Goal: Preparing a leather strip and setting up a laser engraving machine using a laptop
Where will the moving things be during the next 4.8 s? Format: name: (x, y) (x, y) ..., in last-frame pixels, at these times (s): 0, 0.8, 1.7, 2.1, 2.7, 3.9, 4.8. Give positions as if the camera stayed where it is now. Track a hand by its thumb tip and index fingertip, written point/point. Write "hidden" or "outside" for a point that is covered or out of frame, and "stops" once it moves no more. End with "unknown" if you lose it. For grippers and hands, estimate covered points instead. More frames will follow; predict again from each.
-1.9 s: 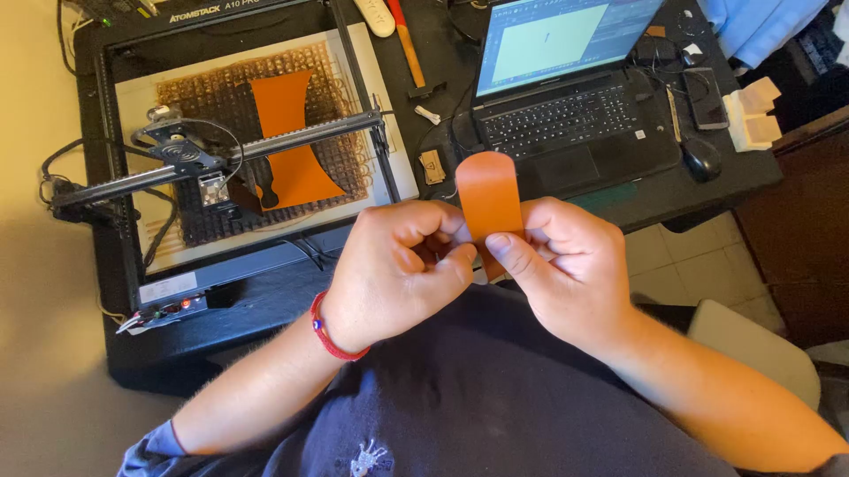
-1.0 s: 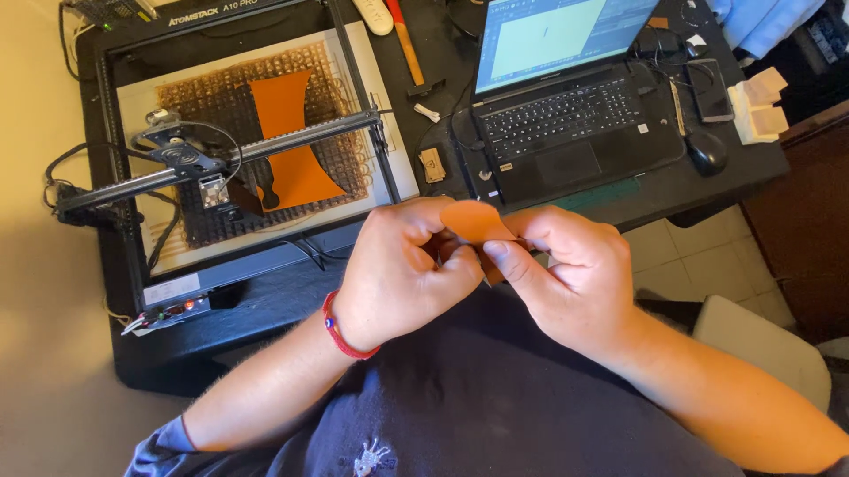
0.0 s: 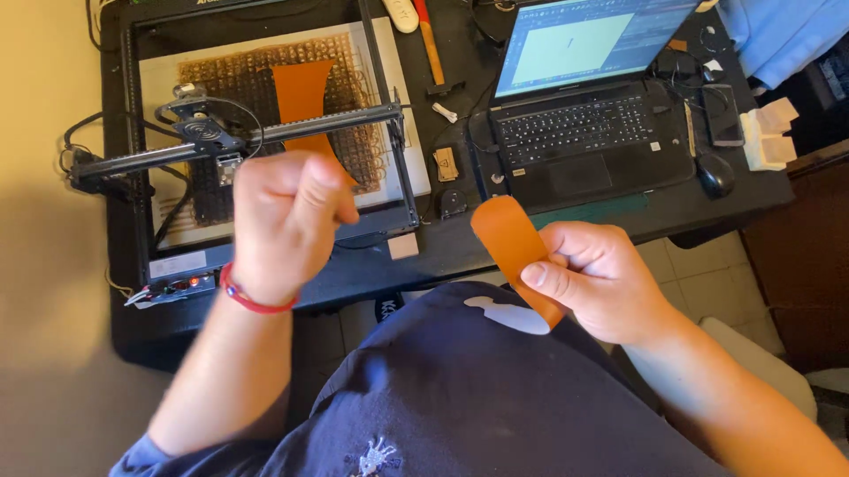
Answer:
engraved orange leather strip: (521, 265) (498, 266) (488, 266) (490, 265) (518, 258) (651, 249) (532, 243)
left hand: (342, 155)/(357, 224) (475, 253)/(495, 234) (451, 269)/(454, 274) (380, 186)/(386, 212) (344, 158)/(394, 224) (465, 250)/(460, 244) (509, 207)/(506, 204)
right hand: (522, 272)/(529, 282) (488, 265)/(487, 290) (481, 274)/(477, 300) (484, 277)/(469, 275) (515, 266)/(500, 287) outside (548, 268)/(543, 267)

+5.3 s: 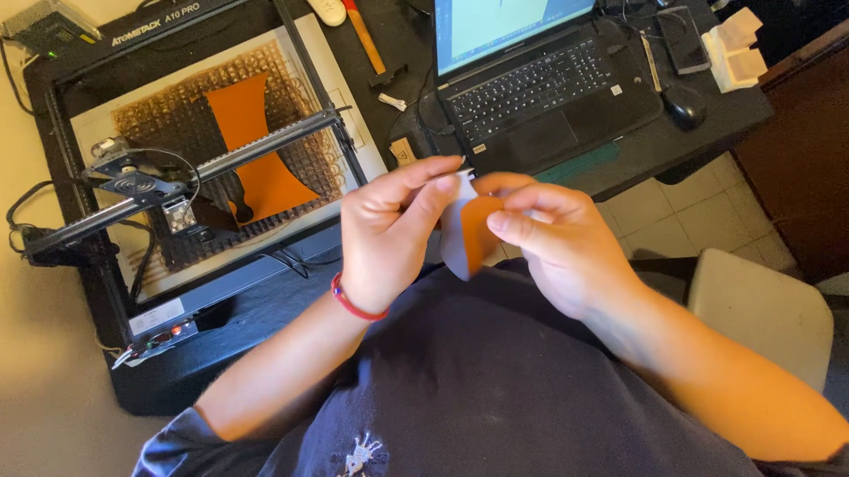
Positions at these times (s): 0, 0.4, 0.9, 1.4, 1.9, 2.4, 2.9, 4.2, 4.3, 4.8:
engraved orange leather strip: (468, 232) (511, 173) (533, 235) (493, 223) (507, 213) (505, 212) (490, 212) (524, 235) (530, 228) (535, 275)
left hand: (448, 181)/(456, 164) (506, 227)/(463, 129) (465, 230)/(471, 205) (447, 220)/(451, 186) (440, 230)/(452, 189) (437, 216)/(444, 208) (429, 203)/(437, 191) (505, 243)/(521, 224) (502, 240)/(507, 224) (499, 268)/(519, 255)
right hand: (492, 223)/(498, 221) (520, 183)/(542, 146) (611, 254)/(607, 269) (548, 241)/(525, 236) (551, 232)/(537, 195) (548, 229)/(541, 187) (540, 217)/(553, 212) (544, 222)/(569, 224) (563, 216)/(572, 201) (577, 267)/(586, 250)

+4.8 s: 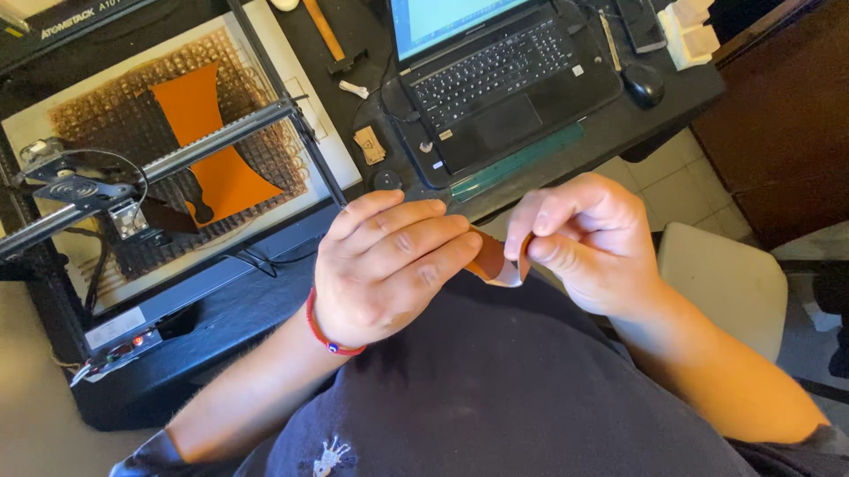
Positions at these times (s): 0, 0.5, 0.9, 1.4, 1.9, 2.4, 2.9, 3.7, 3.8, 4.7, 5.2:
engraved orange leather strip: (494, 261) (483, 262) (468, 241) (464, 279) (471, 261) (472, 265) (490, 278) (482, 255) (479, 254) (475, 239) (475, 235)
left hand: (457, 256)/(477, 242) (459, 253)/(465, 238) (465, 246)/(466, 242) (455, 258)/(474, 247) (457, 245)/(473, 234) (453, 248)/(472, 235) (466, 281)/(475, 265) (471, 249)/(471, 248) (468, 240)/(471, 245) (469, 224)/(471, 232) (457, 221)/(461, 227)
right hand: (535, 251)/(544, 232) (497, 242)/(476, 243) (495, 243)/(482, 234) (502, 264)/(498, 258) (494, 246)/(502, 266) (491, 260)/(515, 267) (505, 285)/(496, 270) (499, 257)/(496, 250) (491, 244)/(492, 244) (474, 229)/(494, 217) (473, 228)/(498, 211)

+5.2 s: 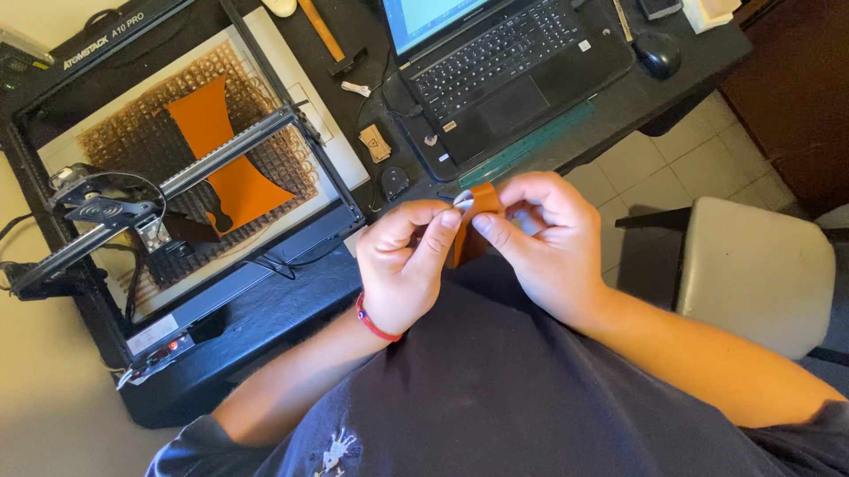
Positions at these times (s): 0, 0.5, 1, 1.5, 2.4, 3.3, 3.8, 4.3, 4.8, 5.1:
engraved orange leather strip: (472, 225) (475, 236) (474, 233) (477, 239) (484, 242) (485, 234) (488, 233) (489, 238) (488, 231) (515, 192)
left hand: (453, 212)/(457, 218) (460, 209)/(464, 218) (464, 213)/(465, 219) (466, 214)/(466, 222) (473, 223)/(471, 233) (466, 205)/(475, 217) (470, 221)/(475, 230) (473, 230)/(478, 233) (487, 193)/(475, 215) (493, 240)/(486, 227)
right hand: (470, 218)/(495, 199) (481, 221)/(500, 209) (484, 212)/(504, 200) (484, 213)/(500, 197) (490, 227)/(503, 190) (498, 211)/(515, 200) (498, 217)/(515, 207) (499, 218)/(514, 212) (497, 209)/(503, 195) (548, 153)/(557, 169)

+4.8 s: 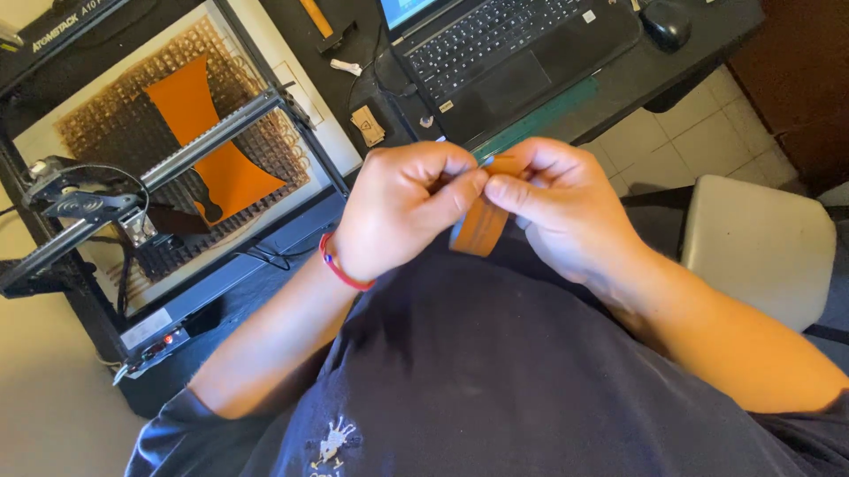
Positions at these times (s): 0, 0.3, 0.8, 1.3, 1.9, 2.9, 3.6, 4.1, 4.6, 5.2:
engraved orange leather strip: (482, 216) (510, 173) (505, 154) (507, 144) (519, 144) (522, 153) (520, 164) stops
left hand: (479, 175)/(467, 199) (487, 225)/(480, 211) (464, 184)/(450, 142) (441, 153)/(437, 119) (447, 156)/(453, 131) (446, 147)/(453, 127) (441, 163)/(455, 137) (442, 166)/(468, 164) (461, 182)/(462, 153) (460, 188)/(460, 147)
right hand: (491, 191)/(498, 176) (546, 130)/(555, 148) (568, 131)/(577, 132) (577, 126)/(587, 135) (587, 142)/(592, 158) (594, 151)/(593, 159) (595, 156)/(589, 159) (599, 172)/(596, 177) (595, 168)/(597, 176) (600, 164)/(597, 172)

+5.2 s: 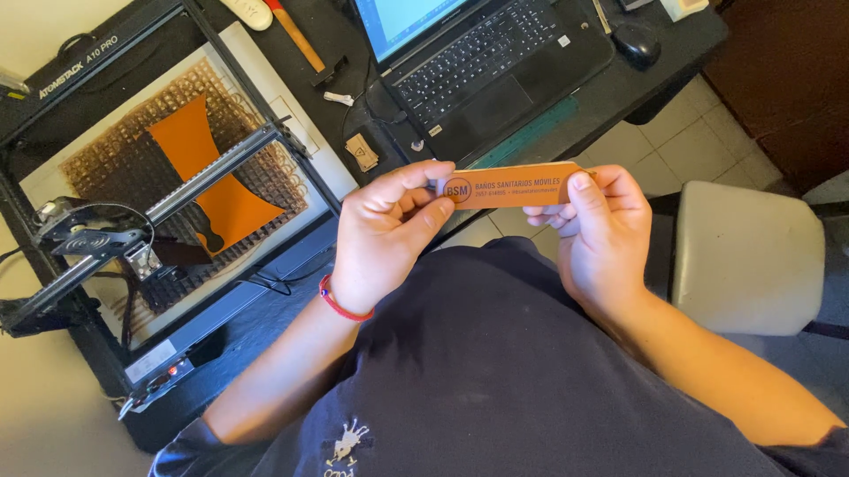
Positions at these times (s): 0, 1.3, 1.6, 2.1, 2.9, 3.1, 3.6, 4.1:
engraved orange leather strip: (509, 186) (527, 212) (530, 249) (522, 269) (527, 235) (526, 231) (514, 238) (496, 221)
left hand: (452, 205)/(450, 167) (520, 218)/(517, 204) (517, 251)/(516, 233) (498, 268)/(510, 262) (513, 243)/(513, 235) (515, 235)/(511, 232) (510, 231)/(511, 230) (484, 204)/(486, 200)
right hand: (581, 176)/(579, 184) (539, 219)/(544, 214) (528, 255)/(545, 245) (511, 278)/(549, 280) (527, 250)/(564, 224) (525, 246)/(561, 217) (523, 244)/(559, 205) (526, 228)/(539, 207)

